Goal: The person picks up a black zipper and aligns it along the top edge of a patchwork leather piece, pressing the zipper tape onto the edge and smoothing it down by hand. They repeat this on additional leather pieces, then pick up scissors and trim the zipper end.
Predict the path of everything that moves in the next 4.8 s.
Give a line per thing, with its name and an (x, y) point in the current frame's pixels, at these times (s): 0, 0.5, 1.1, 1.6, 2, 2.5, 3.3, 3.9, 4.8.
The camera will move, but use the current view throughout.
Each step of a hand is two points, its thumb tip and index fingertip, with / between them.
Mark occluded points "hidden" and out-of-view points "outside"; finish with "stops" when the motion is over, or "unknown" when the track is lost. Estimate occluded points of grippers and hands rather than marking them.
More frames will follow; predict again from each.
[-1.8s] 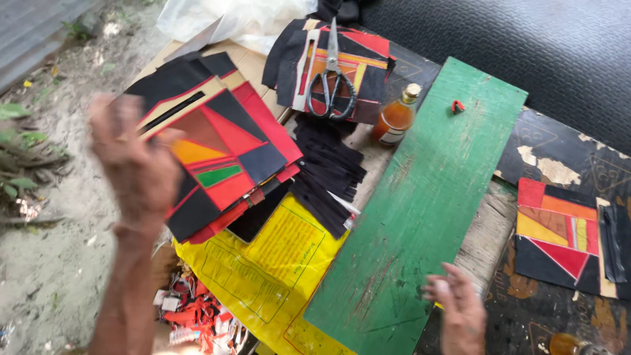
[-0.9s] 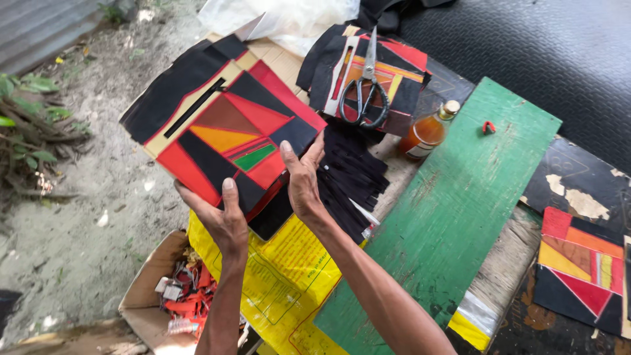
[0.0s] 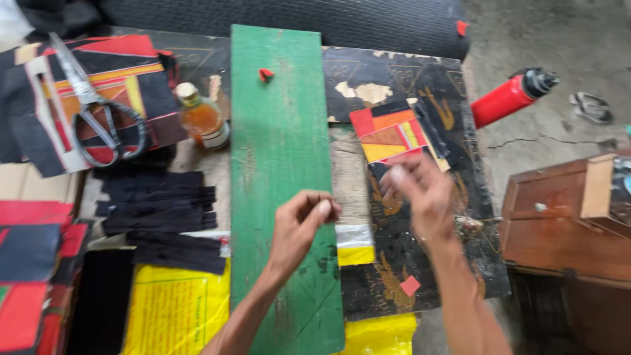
small patchwork leather panel: (396, 141) (396, 139) (322, 131) (276, 160) stops
black zipper: (433, 128) (434, 114) (472, 125) (320, 245) (290, 245) (284, 238) (288, 247) (292, 244) (277, 245)
left hand: (327, 206)/(333, 202) (380, 122)/(374, 114) (308, 153)/(303, 137) (263, 249)/(257, 233) (300, 266)/(300, 254) (306, 259)/(296, 248) (287, 244)/(288, 240) (289, 241)/(290, 237) (258, 239)/(253, 229)
right hand: (398, 176)/(394, 169) (414, 94)/(427, 80) (467, 119)/(477, 99) (339, 237)/(341, 224) (328, 246)/(319, 237) (317, 257)/(315, 237) (312, 239)/(313, 216) (312, 242)/(318, 239) (297, 245)/(296, 237)

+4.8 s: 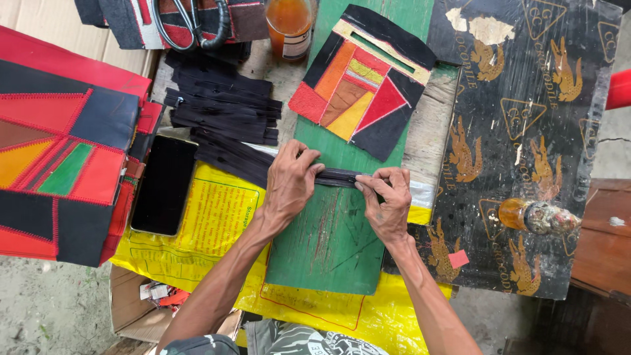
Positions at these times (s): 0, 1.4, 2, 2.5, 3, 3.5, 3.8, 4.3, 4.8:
small patchwork leather panel: (363, 83) (379, 72) (342, 253) (339, 234) (336, 238) (335, 239) (338, 204) (337, 198) (337, 197)
left hand: (321, 167)/(318, 155) (390, 114)/(408, 80) (308, 255)/(313, 230) (304, 222)/(309, 204) (308, 217)/(310, 211) (311, 220)/(313, 211) (314, 181)/(316, 173) (318, 173)/(320, 164) (319, 171)/(320, 165)
right hand: (358, 184)/(361, 175) (426, 148)/(445, 129) (374, 251)/(373, 230) (385, 234)/(386, 215) (389, 228)/(388, 211) (387, 220)/(387, 213) (391, 183)/(397, 175) (384, 179)/(393, 171) (384, 178)/(393, 170)

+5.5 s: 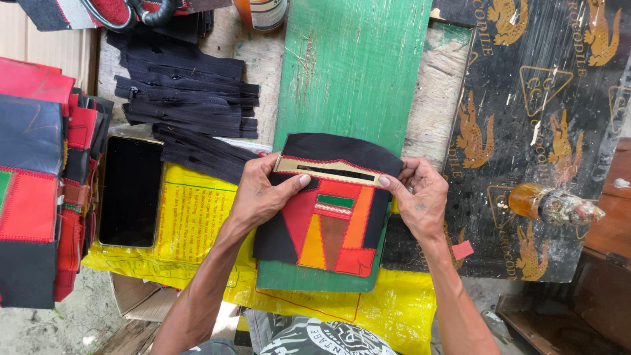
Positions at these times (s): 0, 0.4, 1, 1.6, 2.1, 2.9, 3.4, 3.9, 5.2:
left hand: (307, 177)/(308, 167) (294, 173)/(307, 170) (304, 182)/(303, 169) (296, 181)/(296, 164) (294, 178)/(298, 163) (275, 170)/(285, 156) (274, 169)/(285, 156) (266, 165)/(277, 154) (268, 160)/(275, 140)
right hand: (382, 178)/(393, 165) (379, 180)/(401, 158) (376, 182)/(381, 179) (371, 185)/(375, 177) (372, 185)/(374, 175) (375, 186)/(365, 174) (374, 189)/(362, 174) (358, 186)/(361, 173) (357, 186)/(349, 170)

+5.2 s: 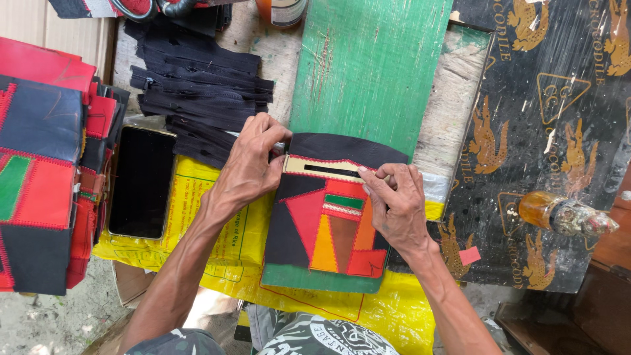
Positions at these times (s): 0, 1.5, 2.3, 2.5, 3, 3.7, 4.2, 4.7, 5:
black zipper: (335, 171) (342, 171) (337, 168) (335, 168) (349, 170) (350, 170) (350, 170) (348, 170) (328, 166)
left hand: (279, 156)/(287, 137) (294, 163)/(294, 131) (292, 161)/(296, 130) (294, 161)/(297, 129) (292, 162)/(297, 130) (292, 160)/(297, 130) (291, 160)/(297, 130) (296, 160)/(302, 143) (303, 166)/(302, 161)
right hand: (367, 187)/(360, 170) (366, 187)/(352, 169) (348, 179)/(340, 164) (351, 179)/(340, 166) (341, 183)/(339, 167) (326, 175)/(327, 163) (322, 174)/(317, 160) (320, 173)/(315, 159) (332, 172)/(326, 159)

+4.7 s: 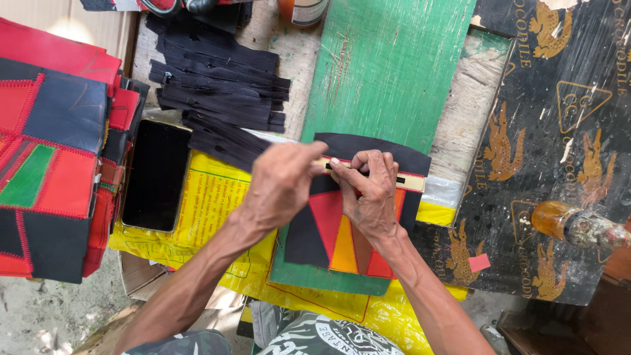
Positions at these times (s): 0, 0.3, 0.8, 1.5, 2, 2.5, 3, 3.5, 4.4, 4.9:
small patchwork leather panel: (356, 205) (355, 206) (361, 211) (362, 216) (357, 217) (370, 229) (399, 162) (380, 127) (382, 128) (381, 121)
black zipper: (364, 174) (343, 169) (368, 178) (376, 184) (367, 182) (377, 198) (392, 196) (361, 166) (364, 172) (373, 169)
left hand: (311, 162)/(319, 145) (318, 168)/(318, 163) (341, 181)/(353, 170) (346, 184)/(358, 173) (321, 176)/(319, 151) (335, 194)/(324, 161) (303, 195)/(323, 186) (371, 234)/(375, 197) (334, 172)/(329, 165) (383, 162)/(368, 144)
right hand: (334, 176)/(330, 162) (347, 174)/(342, 162) (384, 184)/(383, 173) (404, 197)/(412, 183) (415, 187)/(433, 165) (419, 202)/(437, 180) (465, 212)/(466, 210) (390, 217)/(385, 207) (421, 189)/(428, 180) (388, 161)/(415, 152)

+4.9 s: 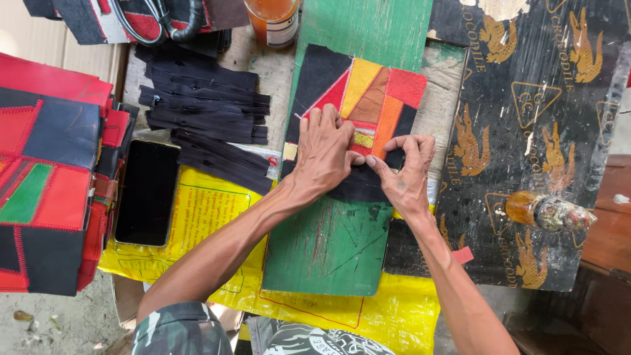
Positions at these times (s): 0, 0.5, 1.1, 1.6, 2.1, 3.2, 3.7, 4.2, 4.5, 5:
black zipper: (353, 168) (341, 164) (342, 166) (351, 170) (339, 168) (337, 168) (335, 173) (337, 166) stops
large black-handled scissors: (164, 14) (164, 14) (164, 14) (164, 14) (164, 14) (164, 14) (164, 14) (164, 14) (164, 14) outside
left hand: (361, 161)/(346, 145) (321, 149)/(300, 134) (319, 145)/(307, 133) (354, 161)/(346, 133) (302, 145)/(293, 135) (309, 202)/(296, 181) (324, 202)/(297, 178) (159, 18)/(123, 13) outside (165, 15)/(162, 36)
right hand: (366, 160)/(390, 150) (366, 161)/(388, 147) (377, 165)/(391, 152) (372, 168)/(394, 150) (387, 171)/(401, 159) (375, 185)/(379, 174) (378, 187)/(377, 176) (366, 145)/(365, 135) (357, 144)/(360, 142) (369, 138)/(367, 130)

